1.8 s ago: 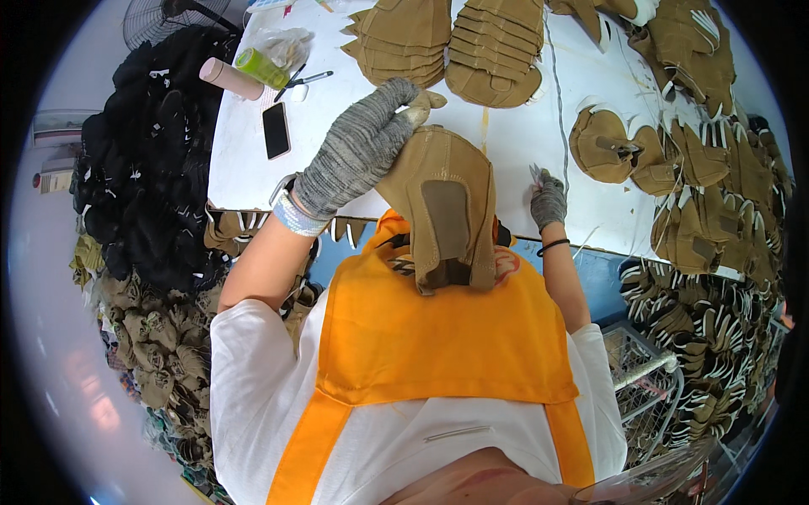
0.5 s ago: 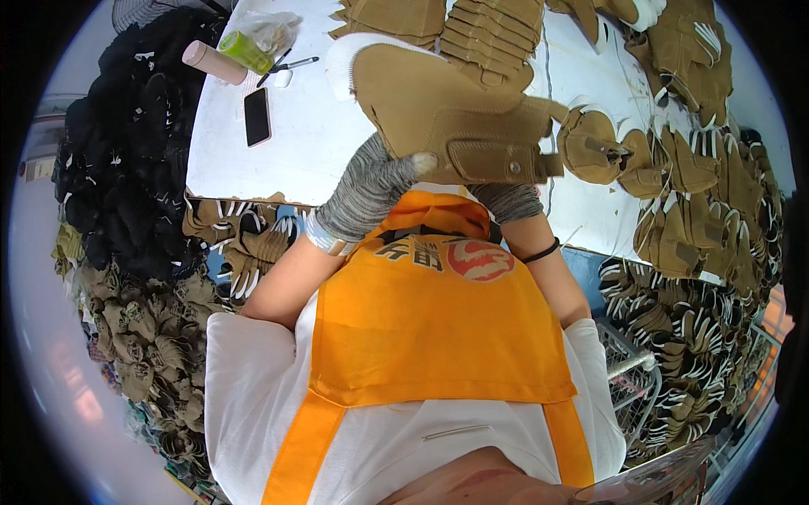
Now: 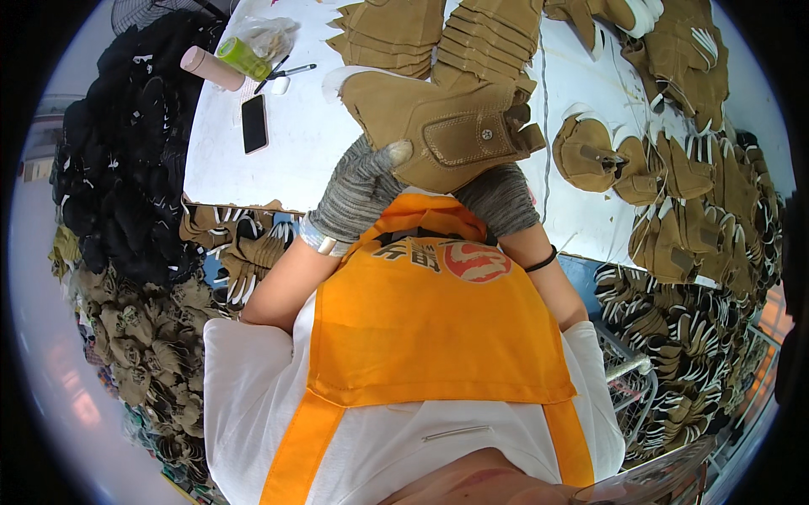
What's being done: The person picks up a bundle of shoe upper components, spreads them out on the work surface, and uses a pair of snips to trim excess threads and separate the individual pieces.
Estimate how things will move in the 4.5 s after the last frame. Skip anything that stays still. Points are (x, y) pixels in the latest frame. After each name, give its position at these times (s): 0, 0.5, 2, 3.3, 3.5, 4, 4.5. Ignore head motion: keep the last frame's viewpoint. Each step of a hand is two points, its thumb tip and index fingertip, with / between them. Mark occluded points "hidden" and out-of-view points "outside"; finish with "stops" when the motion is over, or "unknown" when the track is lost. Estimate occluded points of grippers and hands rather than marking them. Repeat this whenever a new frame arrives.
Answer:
tan suede shoe upper: (436, 126) (372, 95) (370, 161) (307, 129) stops
tan suede shoe upper: hidden hidden hidden outside (421, 50) (472, 80) (440, 93)
left hand: (403, 147)/(415, 115) (345, 144)/(368, 99) (337, 154)/(346, 159) (390, 76)/(382, 14) (415, 77)/(423, 47) (469, 128)/(462, 66) (464, 141)/(451, 85)
right hand: (487, 137)/(462, 129) (498, 134)/(494, 113) (449, 161)/(445, 150) outside (501, 3)/outside (549, 96)/(600, 49) (500, 123)/(514, 96)

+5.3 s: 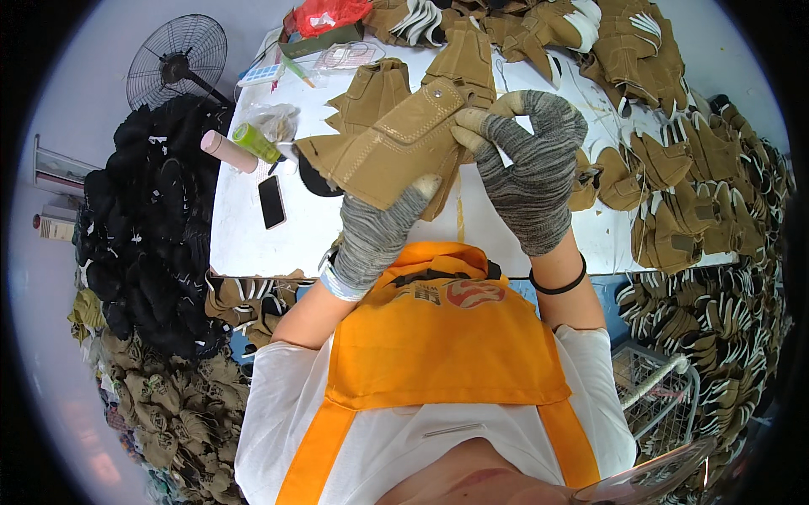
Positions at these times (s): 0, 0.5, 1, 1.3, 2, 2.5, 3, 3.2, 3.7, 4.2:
tan suede shoe upper: (392, 149) (400, 148) (394, 154) (396, 161) (414, 185) (419, 241) (422, 253) stops
red-handled thread snips: (516, 221) (516, 221) (516, 221) (516, 221) (516, 221) (516, 221) (502, 206) (497, 159) (437, 199) (437, 197)
left hand: (432, 186)/(407, 151) (420, 175)/(404, 141) (421, 190)/(412, 156) (421, 194)/(413, 154) (403, 182)/(392, 150) (435, 206)/(421, 194) (423, 213)/(411, 208) (429, 216)/(418, 212) (433, 221)/(423, 208) (429, 218)/(424, 203)
right hand: (466, 131)/(476, 121) (475, 124)/(490, 103) (458, 140)/(472, 123) (465, 157)/(473, 137) (454, 185)/(463, 149) (496, 167)/(492, 160) (500, 197)/(501, 199) (495, 171)/(482, 175) (467, 208)/(455, 183) (470, 207)/(456, 184)

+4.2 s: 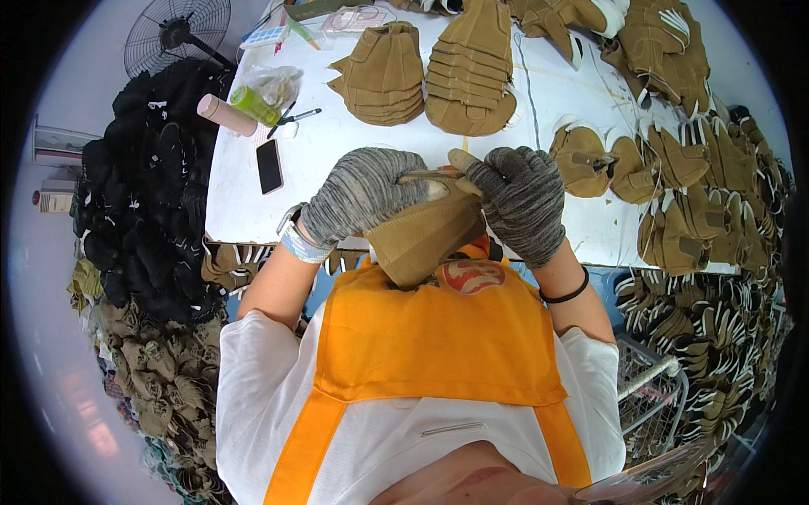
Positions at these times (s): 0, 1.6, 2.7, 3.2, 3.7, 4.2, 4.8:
tan suede shoe upper: (426, 230) (441, 160) (475, 126) (523, 96) (534, 81) (490, 108) (466, 135)
red-handled thread snips: (440, 173) (491, 135) hidden hidden hidden hidden hidden
left hand: (430, 195)/(426, 177) (432, 223)/(427, 172) (405, 138)/(415, 116) (408, 169)/(420, 197) (382, 150)/(416, 144) (445, 180)/(438, 142) (439, 163)/(449, 146)
right hand: (475, 186)/(463, 160) (488, 150)/(438, 146) (545, 121)/(521, 104) (590, 113)/(590, 92) (561, 117)/(578, 100) (518, 118)/(537, 96) (502, 114)/(523, 81)

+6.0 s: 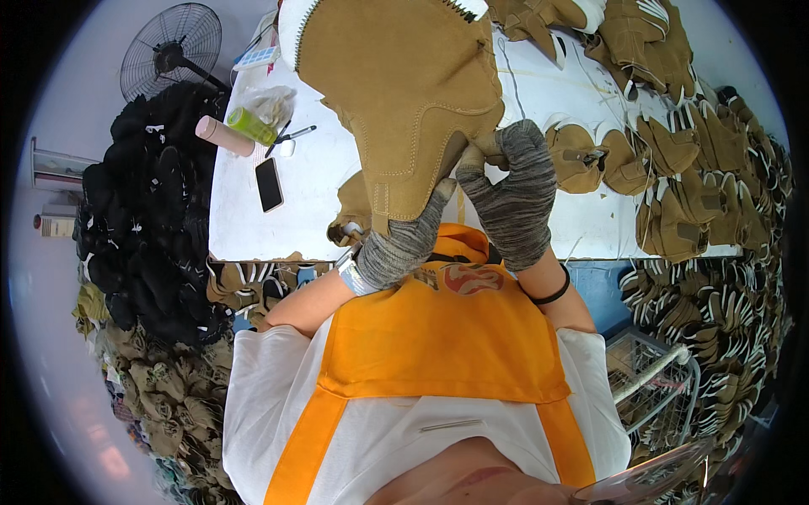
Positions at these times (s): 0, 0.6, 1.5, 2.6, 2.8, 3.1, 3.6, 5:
tan suede shoe upper: (402, 101) (384, 98) (363, 78) (402, 73) stops
red-handled thread snips: hidden hidden (480, 155) (453, 103) (452, 100) (462, 99) (462, 104) (461, 108)
left hand: (447, 188)/(433, 150) (438, 185)/(423, 156) (410, 154)/(398, 134) (438, 153)/(434, 131) (440, 157)/(439, 137) (446, 166)/(442, 144) (448, 166)/(441, 139) (446, 178)/(443, 156)
right hand: (462, 157)/(480, 147) (457, 157)/(469, 147) (484, 149)/(507, 143) (454, 125)/(463, 80) (455, 121)/(463, 76) (462, 121)/(470, 78) (464, 130)/(473, 85) (468, 134)/(469, 89)

